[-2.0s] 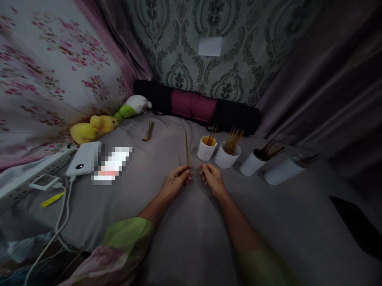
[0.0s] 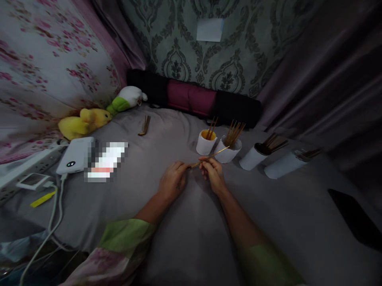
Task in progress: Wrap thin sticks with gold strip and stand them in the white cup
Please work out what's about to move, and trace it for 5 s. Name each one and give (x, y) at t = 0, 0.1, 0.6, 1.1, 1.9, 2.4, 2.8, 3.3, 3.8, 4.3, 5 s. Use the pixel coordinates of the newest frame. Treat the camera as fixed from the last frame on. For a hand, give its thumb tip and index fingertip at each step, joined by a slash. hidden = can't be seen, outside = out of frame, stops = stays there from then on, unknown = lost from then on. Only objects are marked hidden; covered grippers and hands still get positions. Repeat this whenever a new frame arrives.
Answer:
thin gold stick: (208, 157) (208, 157) (209, 158) (211, 158) (209, 160) (210, 159) (211, 159) (212, 158) (213, 158) (213, 158) (219, 150)
left hand: (185, 172)/(193, 166) (186, 172)/(192, 166) (184, 170)/(190, 167) (188, 176)/(193, 168) (198, 179)/(201, 174) (199, 182)/(201, 176) (199, 182)/(200, 176) (199, 183)/(201, 176) (199, 182)/(201, 176) (198, 181)/(200, 176) (193, 173)/(196, 171)
right hand: (204, 162)/(200, 159) (204, 161)/(200, 159) (205, 159)/(201, 160) (207, 159)/(203, 160) (210, 158)/(206, 162) (209, 159)/(205, 163) (214, 153)/(208, 157) (223, 143)/(217, 146) (227, 136)/(222, 140) (228, 136)/(223, 140) (240, 125)/(235, 130)

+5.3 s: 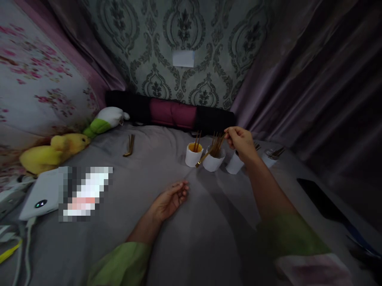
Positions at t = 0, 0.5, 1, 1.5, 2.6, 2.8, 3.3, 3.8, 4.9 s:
thin gold stick: (211, 150) (214, 138) (210, 134) (205, 136) (196, 141) stops
right hand: (229, 127)/(225, 131) (232, 116)/(229, 121) (227, 113)/(223, 117) (217, 117)/(213, 120) (199, 128)/(196, 131) (198, 129)/(194, 133) (197, 130)/(193, 133) (195, 130)/(191, 132) (197, 130)/(194, 130)

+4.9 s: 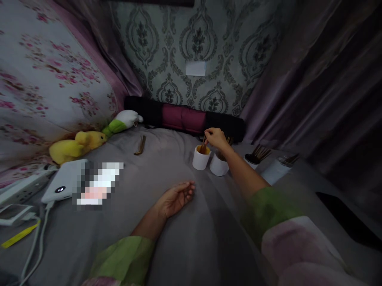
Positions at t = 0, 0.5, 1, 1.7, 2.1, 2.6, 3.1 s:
right hand: (206, 133)/(203, 133) (211, 133)/(209, 130) (215, 137)/(211, 134) (203, 157)/(199, 159) (199, 169)/(197, 176) (199, 173)/(197, 179) (199, 173)/(197, 179)

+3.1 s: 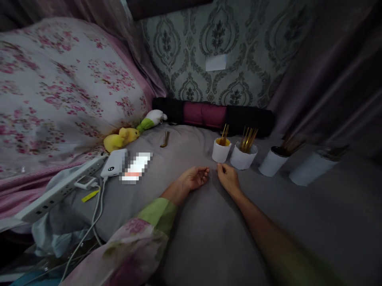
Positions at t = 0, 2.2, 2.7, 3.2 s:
left hand: (208, 169)/(208, 169) (167, 144)/(165, 145) stops

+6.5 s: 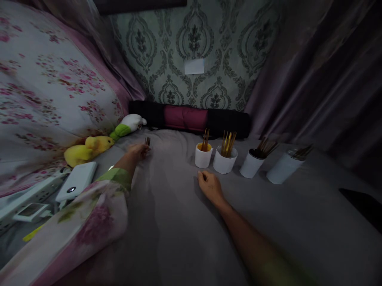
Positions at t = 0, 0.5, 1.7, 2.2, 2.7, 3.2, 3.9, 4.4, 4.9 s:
thin gold stick: (146, 143) (152, 145) (161, 151) (167, 156) (174, 160) (178, 156) (188, 154) (197, 161) (204, 166)
left hand: (148, 146)/(149, 147) (153, 147)/(155, 144) (166, 159)/(167, 154) (173, 163)/(174, 160) (184, 170)/(184, 167) (188, 175)/(189, 171) (187, 178)/(192, 174) (188, 181)/(195, 175) (188, 186)/(197, 179)
right hand: (199, 173)/(199, 181) (200, 172)/(199, 181) (200, 173)/(199, 181) (199, 172)/(199, 181) (200, 171)/(198, 178) (202, 171)/(198, 177) (202, 170)/(198, 174) (203, 168)/(197, 171) (207, 166)/(198, 169)

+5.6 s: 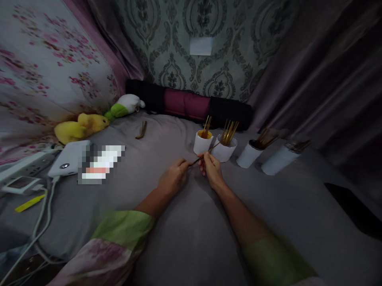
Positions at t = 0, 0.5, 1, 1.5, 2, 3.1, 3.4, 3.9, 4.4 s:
left hand: (187, 170)/(195, 165) (188, 168)/(193, 165) (186, 169)/(191, 165) (190, 170)/(193, 163) (193, 169)/(194, 164) (200, 176)/(201, 168) (200, 177)/(201, 170) stops
right hand: (207, 152)/(198, 157) (204, 153)/(198, 157) (200, 155)/(197, 157) (202, 154)/(199, 156) (202, 154)/(198, 156) (202, 156)/(200, 160) (204, 154)/(201, 158) (220, 142)/(214, 146) (224, 133)/(219, 138)

